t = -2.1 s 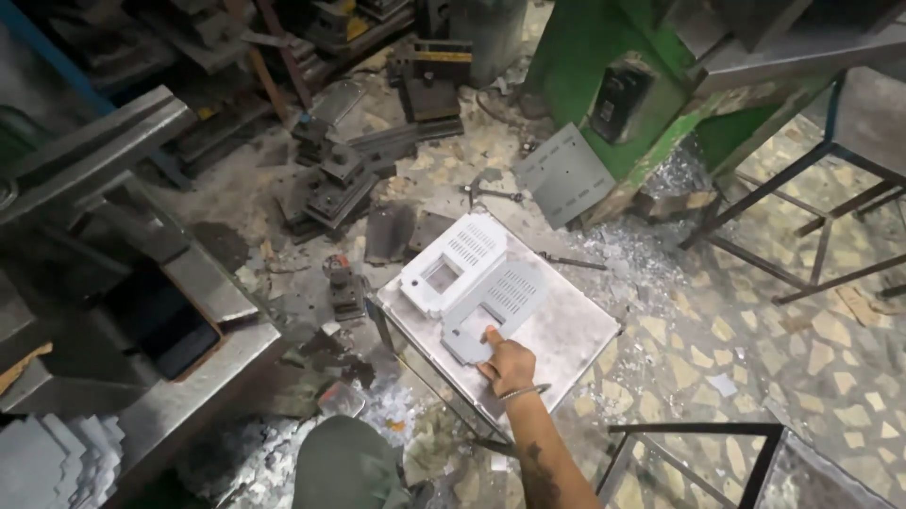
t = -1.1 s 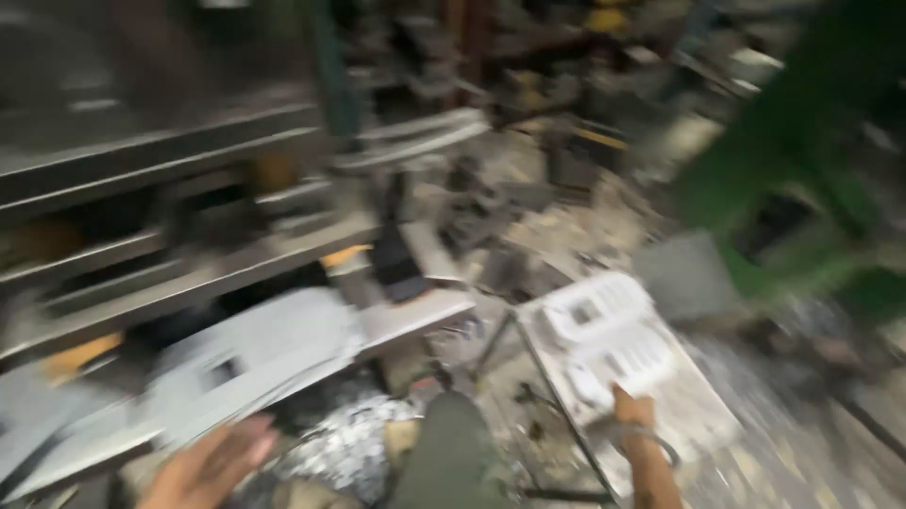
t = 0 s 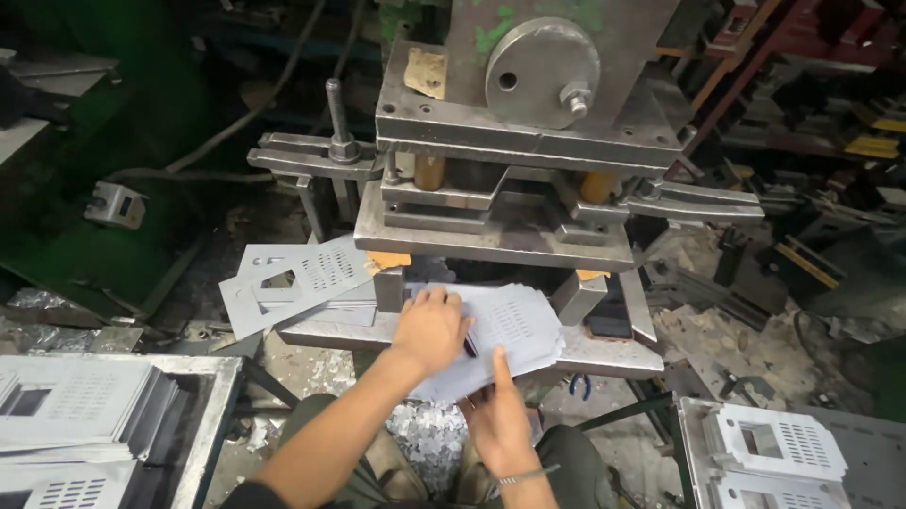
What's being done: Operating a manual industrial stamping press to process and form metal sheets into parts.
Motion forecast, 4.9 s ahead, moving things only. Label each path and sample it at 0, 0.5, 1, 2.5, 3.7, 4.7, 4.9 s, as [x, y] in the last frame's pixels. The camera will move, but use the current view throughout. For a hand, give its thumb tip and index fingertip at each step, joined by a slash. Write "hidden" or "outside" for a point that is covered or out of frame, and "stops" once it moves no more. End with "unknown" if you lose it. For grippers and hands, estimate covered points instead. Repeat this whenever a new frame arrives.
stack of notched grey metal plates: [488, 336] [507, 390] [480, 424] [494, 297] [521, 309] [521, 306] [502, 303]
left hand: [470, 321]/[453, 306] [455, 367]/[449, 366] [456, 388]/[459, 390] [466, 306]/[452, 255] [481, 315]/[439, 254] [477, 318]/[457, 290] [477, 312]/[455, 286]
right hand: [501, 353]/[479, 351] [514, 379]/[508, 377] [490, 438]/[488, 423] [528, 317]/[537, 280] [553, 340]/[600, 301] [565, 333]/[594, 279] [535, 330]/[547, 278]

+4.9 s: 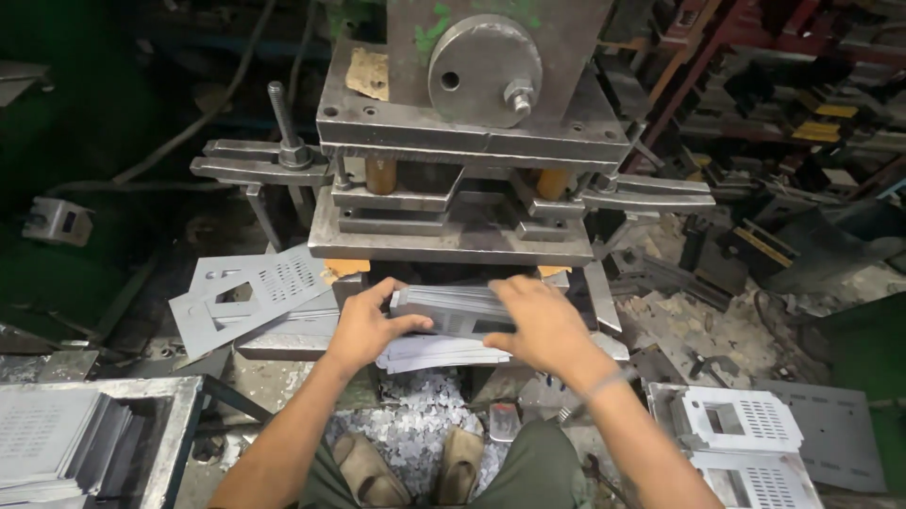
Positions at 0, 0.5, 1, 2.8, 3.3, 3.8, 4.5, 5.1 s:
stack of notched grey metal plates: [456, 311] [470, 304] [827, 465] [748, 473] [796, 486] outside [765, 478] [765, 478]
stack of notched grey metal plates: [442, 352] [442, 352] [442, 352] [442, 352] [442, 352] [442, 352] [446, 317] [469, 359]
left hand: [431, 322]/[409, 297] [430, 320]/[404, 293] [634, 393]/[629, 335] unknown
right hand: [490, 336]/[499, 283] [452, 326]/[480, 291] [630, 430]/[636, 417] [752, 483]/[738, 493] [696, 480]/[708, 477] [661, 465]/[706, 462] [462, 393]/[462, 384] [474, 361]/[465, 358]

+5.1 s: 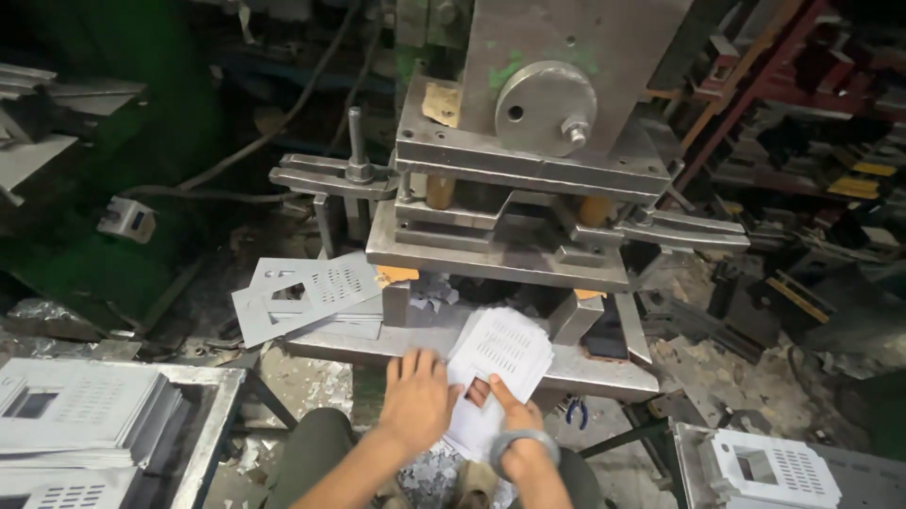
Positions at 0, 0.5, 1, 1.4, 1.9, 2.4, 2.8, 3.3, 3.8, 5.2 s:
stack of notched grey metal plates: [491, 375] [493, 379] [472, 326] [473, 331] [492, 331] [511, 334] [508, 331] [499, 327] [495, 329] [539, 380]
left hand: [462, 388]/[441, 366] [482, 391]/[504, 396] [477, 370]/[478, 367] [441, 348]/[407, 311] [466, 333]/[437, 298] [467, 331]/[434, 297] [465, 332]/[432, 296] [465, 335]/[453, 310] [463, 332]/[433, 294] [511, 363]/[505, 341]
right hand: [495, 378]/[487, 374] [494, 386]/[510, 381] [484, 340]/[496, 313] [500, 347]/[511, 324] [509, 348]/[523, 290] [581, 361]/[600, 334] [561, 366]/[581, 334] [526, 340]/[549, 292] [516, 337]/[528, 307] [563, 401]/[575, 388]

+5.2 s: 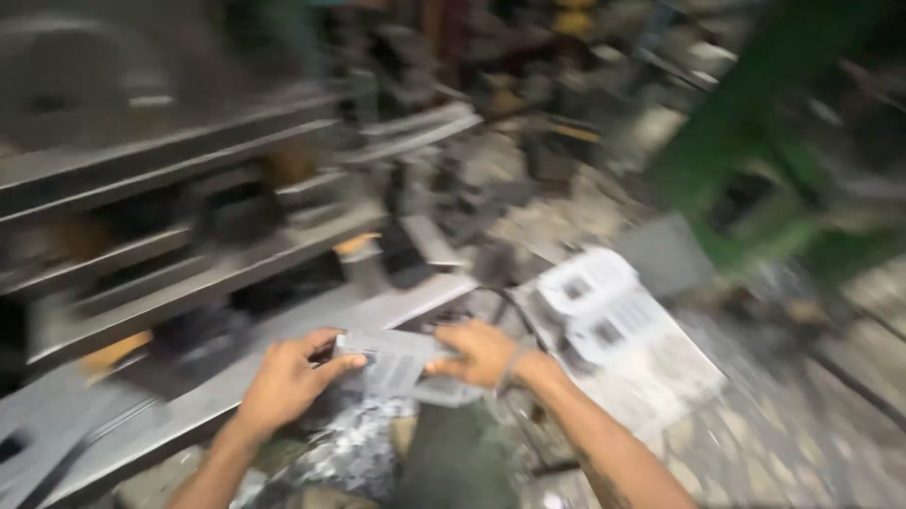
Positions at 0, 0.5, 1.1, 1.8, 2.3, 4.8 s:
stack of notched grey metal plates: [403, 365] [609, 471] [711, 507] [666, 415] [648, 391] [753, 446]
left hand: [363, 365]/[355, 345] [631, 423]/[626, 391] [506, 430]/[502, 409] [447, 457]/[445, 433] [446, 457]/[441, 424] unknown
right hand: [434, 372]/[446, 353] [626, 471]/[616, 500] [733, 488]/outside [696, 419]/[668, 435] [670, 384]/[669, 429] [578, 397]/[593, 387]

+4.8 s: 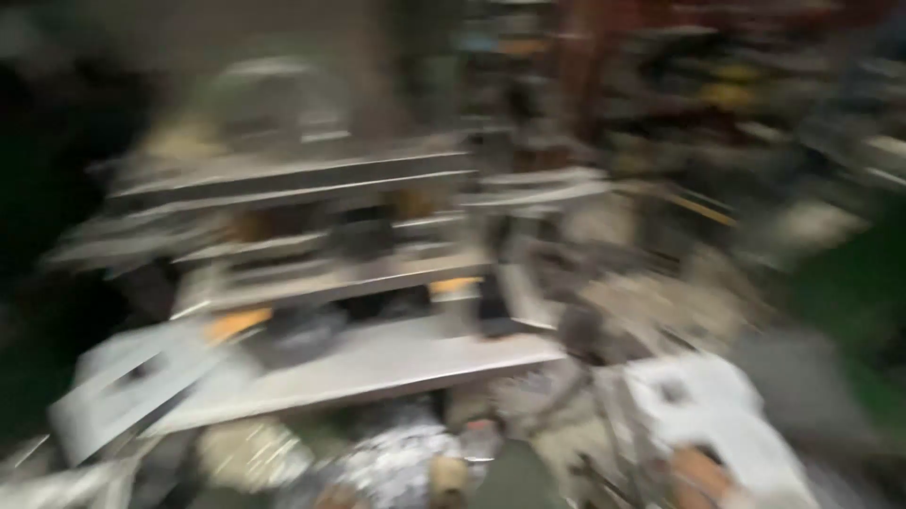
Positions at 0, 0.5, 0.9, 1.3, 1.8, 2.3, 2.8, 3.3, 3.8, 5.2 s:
grey slotted metal sheet: [142, 385] [276, 279] [205, 344] [86, 394] [323, 263] [368, 238] [332, 221] [334, 214] [323, 211] [311, 226]

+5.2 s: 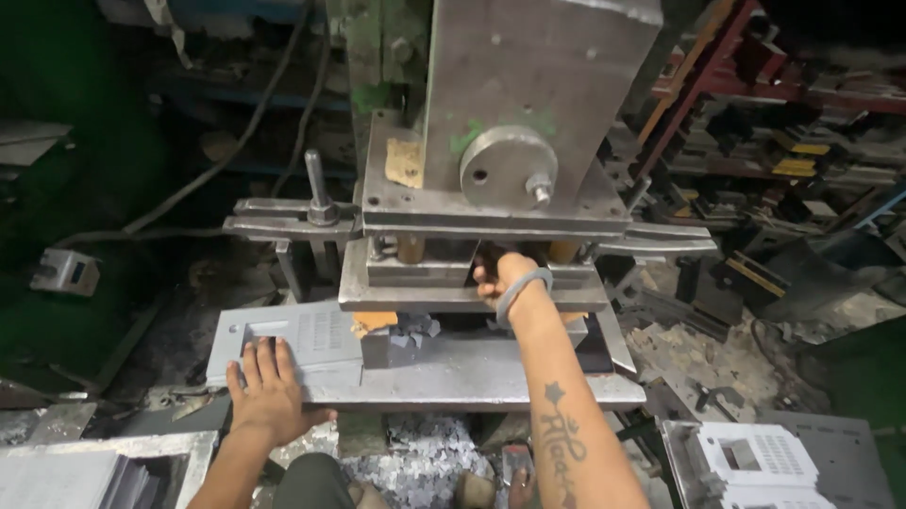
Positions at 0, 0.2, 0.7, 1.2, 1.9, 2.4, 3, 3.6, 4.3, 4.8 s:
grey slotted metal sheet: [498, 257] [477, 288] [462, 386] stops
grey slotted metal sheet: [283, 341] [283, 341] [283, 344] [287, 343] [278, 345] [285, 343] [283, 347] [262, 371] [476, 287] [509, 265]
left hand: [334, 420]/[272, 342] [337, 411]/[272, 341] [215, 366]/[215, 368] [220, 370]/[213, 364] [213, 371]/[207, 368] [214, 369]/[203, 367] [214, 361]/[208, 370] [177, 411]/[193, 402] [403, 300]/[421, 298] [281, 359]/[288, 353]
right hand: [493, 257]/[485, 256] [501, 306]/[489, 317] [486, 411]/[478, 416] [406, 392]/[407, 367] [429, 348]/[433, 337] [457, 331]/[481, 326] [438, 384]/[435, 369] [474, 417]/[459, 417] [494, 272]/[483, 277] [505, 264]/[499, 261]

